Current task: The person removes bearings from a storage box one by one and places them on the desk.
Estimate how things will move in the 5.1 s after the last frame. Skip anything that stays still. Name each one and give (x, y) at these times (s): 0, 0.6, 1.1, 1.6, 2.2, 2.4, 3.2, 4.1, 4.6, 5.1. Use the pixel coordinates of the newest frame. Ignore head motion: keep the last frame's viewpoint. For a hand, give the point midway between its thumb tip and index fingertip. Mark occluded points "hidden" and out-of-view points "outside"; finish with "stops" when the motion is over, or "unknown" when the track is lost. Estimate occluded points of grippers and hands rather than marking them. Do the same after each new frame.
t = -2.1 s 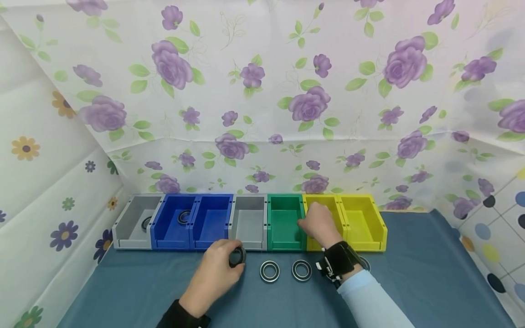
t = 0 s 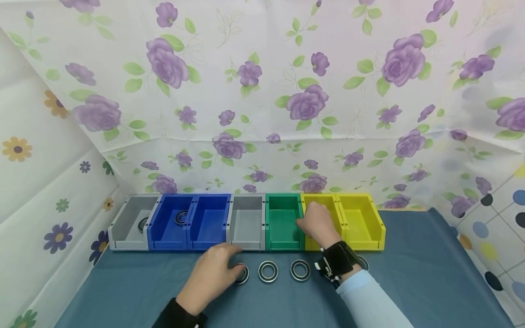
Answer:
black and silver ring bearing: (182, 218) (182, 218) (182, 218) hidden hidden hidden hidden (176, 220) (173, 211) (191, 214)
left hand: (241, 256) (198, 205) (182, 207) (184, 210) (185, 214) (184, 215) (182, 217) (181, 215) (176, 205) (196, 209)

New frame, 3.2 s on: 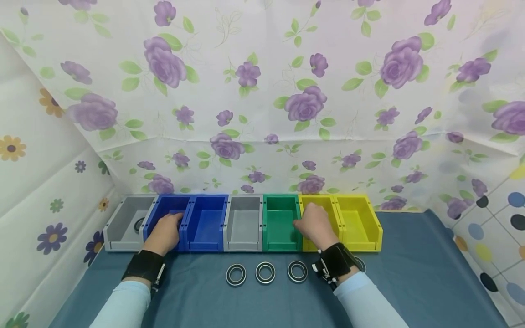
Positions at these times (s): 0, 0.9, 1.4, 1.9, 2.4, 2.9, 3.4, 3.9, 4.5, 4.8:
black and silver ring bearing: hidden (173, 221) (169, 211) (188, 215) (195, 227) (199, 242) (200, 261) (202, 272) (207, 276) (208, 275)
left hand: (179, 217) (178, 216) (173, 205) (193, 209) (201, 222) (205, 236) (207, 253) (209, 266) (213, 272) (214, 272)

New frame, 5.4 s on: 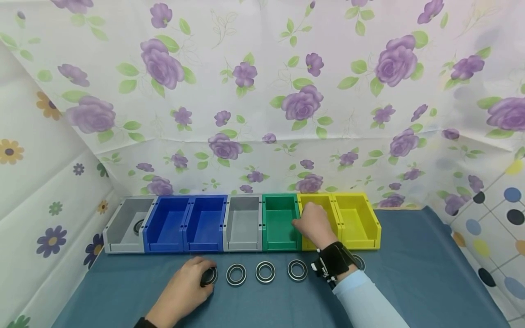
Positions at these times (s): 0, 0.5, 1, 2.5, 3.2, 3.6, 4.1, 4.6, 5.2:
black and silver ring bearing: (140, 226) (140, 226) hidden hidden hidden hidden (137, 228) (123, 224) (140, 214)
left hand: (214, 272) (210, 259) (158, 215) (146, 223) unknown

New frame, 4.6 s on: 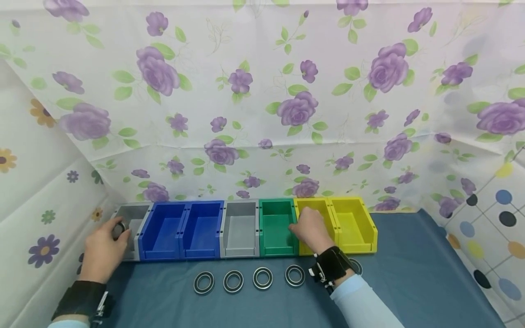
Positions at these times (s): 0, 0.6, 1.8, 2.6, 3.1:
black and silver ring bearing: (118, 231) (136, 221) (157, 253) (164, 277) (173, 280)
left hand: (128, 223) (144, 211) (163, 246) (172, 271) (180, 276)

